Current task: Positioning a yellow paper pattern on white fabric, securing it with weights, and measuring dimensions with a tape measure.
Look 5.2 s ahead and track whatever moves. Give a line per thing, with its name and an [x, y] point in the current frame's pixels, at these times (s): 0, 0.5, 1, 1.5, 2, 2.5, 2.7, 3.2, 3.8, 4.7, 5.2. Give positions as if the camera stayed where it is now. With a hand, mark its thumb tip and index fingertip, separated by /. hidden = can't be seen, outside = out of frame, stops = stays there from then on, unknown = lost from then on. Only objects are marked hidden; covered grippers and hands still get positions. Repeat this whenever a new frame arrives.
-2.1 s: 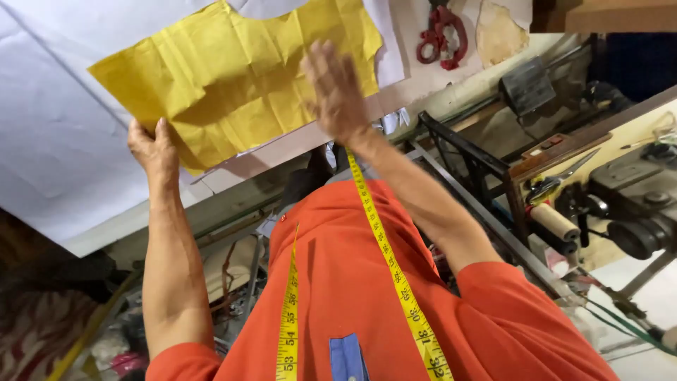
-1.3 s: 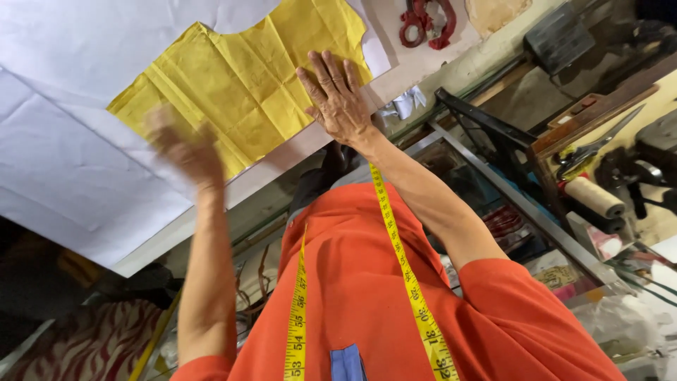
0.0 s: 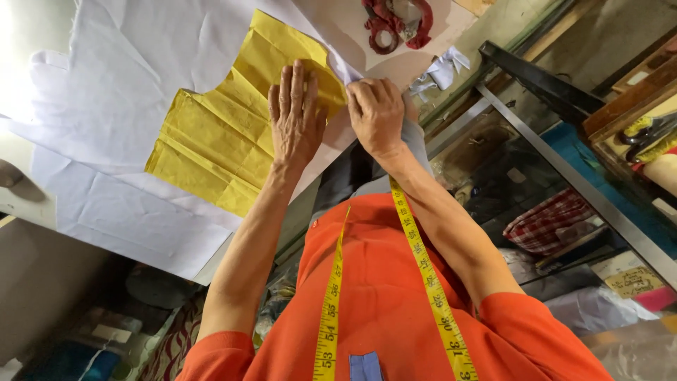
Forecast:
yellow paper pattern: [239, 132] [240, 131] [235, 139] [240, 147] [248, 136] [244, 134] [246, 132] [246, 134] [248, 134] [232, 131] [239, 123]
white fabric: [137, 76] [137, 81] [110, 123] [152, 215] [142, 141] [139, 103] [142, 98] [148, 103] [154, 107] [138, 78] [145, 69]
left hand: [323, 104]/[314, 74] [316, 97]/[313, 73] [176, 180]/[156, 173] [181, 209]/[177, 216] [176, 186]/[180, 200] [163, 193]/[168, 202] [165, 192]/[169, 202] [178, 194]/[178, 207] [177, 195]/[178, 206] [300, 61]/[277, 21] [321, 65]/[313, 31]
right hand: [352, 85]/[355, 94] [345, 88]/[337, 83] [339, 91]/[338, 94] [323, 107]/[334, 109] [352, 91]/[354, 94] [346, 90]/[349, 89] [351, 84]/[355, 83] [360, 83]/[368, 88] [365, 73]/[372, 79] [361, 75]/[375, 78] [365, 73]/[378, 76]

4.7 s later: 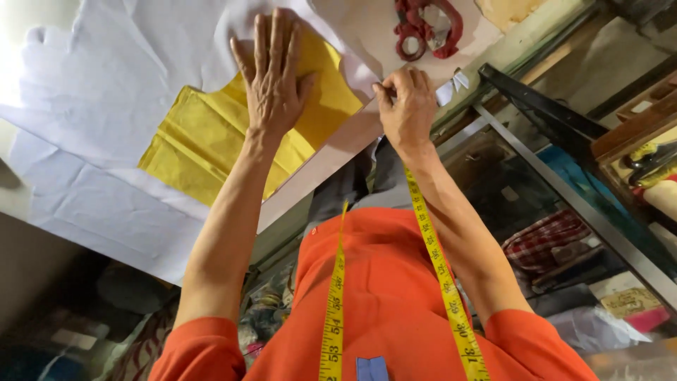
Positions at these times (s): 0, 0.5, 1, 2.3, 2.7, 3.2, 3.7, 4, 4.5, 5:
white fabric: [143, 69] [151, 65] [157, 66] [165, 74] [168, 77] [164, 78] [162, 80] stops
left hand: [316, 67]/[296, 24] [335, 73]/[331, 38] [332, 77]/[306, 36] [359, 105]/[345, 72] [364, 104]/[346, 71] [366, 98]/[347, 65] [352, 95]/[346, 66] [354, 93]/[340, 67] [347, 93]/[334, 67] [347, 93]/[334, 67]
right hand: [377, 87]/[392, 90] [381, 85]/[395, 89] [380, 85]/[397, 89] [379, 85]/[396, 89] [382, 86]/[395, 90] [382, 86]/[395, 91] [359, 79]/[363, 70] [349, 71]/[356, 58] [344, 67]/[350, 70] [341, 67]/[348, 70]

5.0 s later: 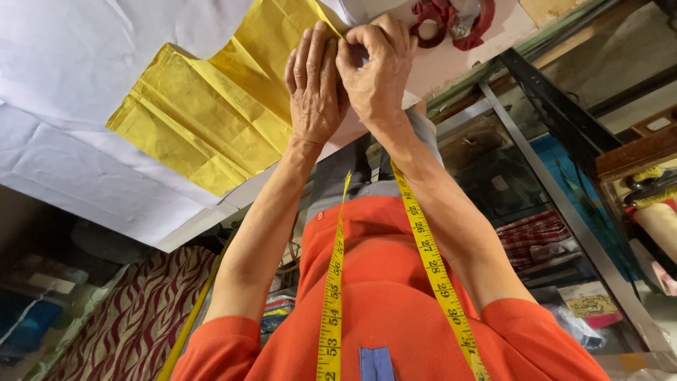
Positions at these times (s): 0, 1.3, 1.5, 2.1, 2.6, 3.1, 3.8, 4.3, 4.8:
yellow paper pattern: [227, 102] [231, 107] [231, 112] [228, 126] [228, 126] [228, 126] [229, 123] [223, 135] [223, 131]
round brownish weight: hidden hidden hidden outside [324, 37] stops
left hand: [347, 71]/[336, 38] [348, 71]/[349, 34] [350, 71]/[343, 36] [347, 77]/[332, 46] [326, 83]/[325, 67] [218, 170]/[194, 165] [210, 187]/[193, 201] [196, 195]/[192, 213] [188, 195]/[181, 209]
right hand: [344, 41]/[352, 48] [375, 36]/[383, 16] outside outside [287, 90]/[250, 43] [295, 116]/[264, 67] [281, 163]/[248, 133] [281, 161]/[249, 129] [284, 158]/[254, 119]

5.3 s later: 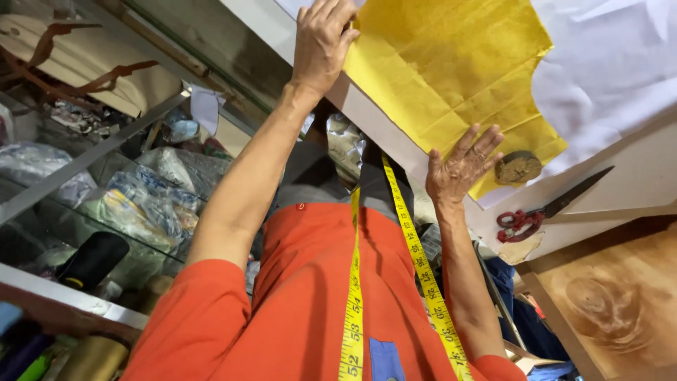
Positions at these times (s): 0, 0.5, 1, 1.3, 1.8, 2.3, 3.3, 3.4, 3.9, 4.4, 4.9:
left hand: [356, 28]/[349, 24] [365, 42]/[372, 20] [367, 58]/[371, 21] [363, 56]/[367, 18] [361, 57]/[365, 21] [359, 59]/[359, 17] [356, 70]/[376, 34] [358, 71]/[378, 34] [345, 73]/[378, 23] [352, 44]/[379, 13] outside
right hand: [434, 150]/[478, 126] [415, 91]/[455, 54] outside outside outside [415, 33]/outside [540, 144]/[579, 133] [546, 152]/[583, 146] [499, 145]/[551, 132] [376, 49]/[419, 10] [366, 36]/outside

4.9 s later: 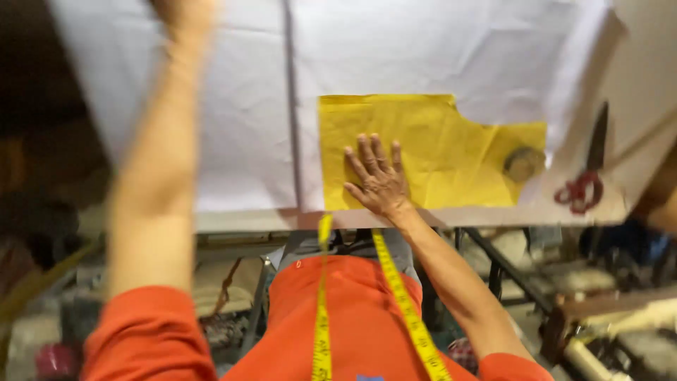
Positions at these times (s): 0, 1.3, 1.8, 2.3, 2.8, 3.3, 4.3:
yellow tape measure: [402, 296] [402, 296] [482, 337] outside outside [447, 361] [453, 343]
left hand: [296, 54]/[285, 23] [347, 164]/[356, 144] [302, 230]/[288, 208] [384, 302]/[376, 300] [335, 292]/[332, 289] [320, 236]/[321, 239] [302, 211]/[298, 220]
right hand: [343, 185]/[346, 149] [404, 190]/[412, 168] [462, 270]/[453, 278] [456, 297]/[459, 294] [397, 268]/[396, 266] [356, 229]/[366, 232] [339, 209]/[352, 210]

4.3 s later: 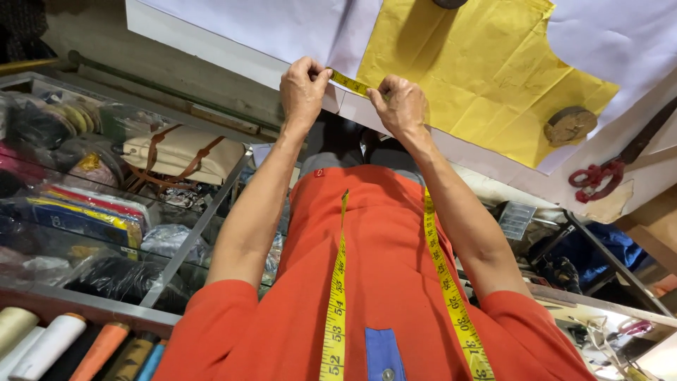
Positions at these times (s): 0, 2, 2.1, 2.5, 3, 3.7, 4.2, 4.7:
yellow paper pattern: [484, 79] [484, 79] [484, 79] [484, 79] [486, 77] [494, 84] [506, 89] [506, 89]
white fabric: [347, 23] [347, 23] [347, 23] outside outside outside stops
yellow tape measure: [436, 254] [457, 205] [457, 207] [411, 248] [464, 266] stops
left hand: [329, 71]/[321, 78] outside unknown
right hand: [368, 89]/[380, 96] outside outside [404, 139]/[424, 130] [540, 139]/[605, 126] [553, 133]/[616, 115] [552, 137]/[611, 115] [551, 138]/[610, 117]

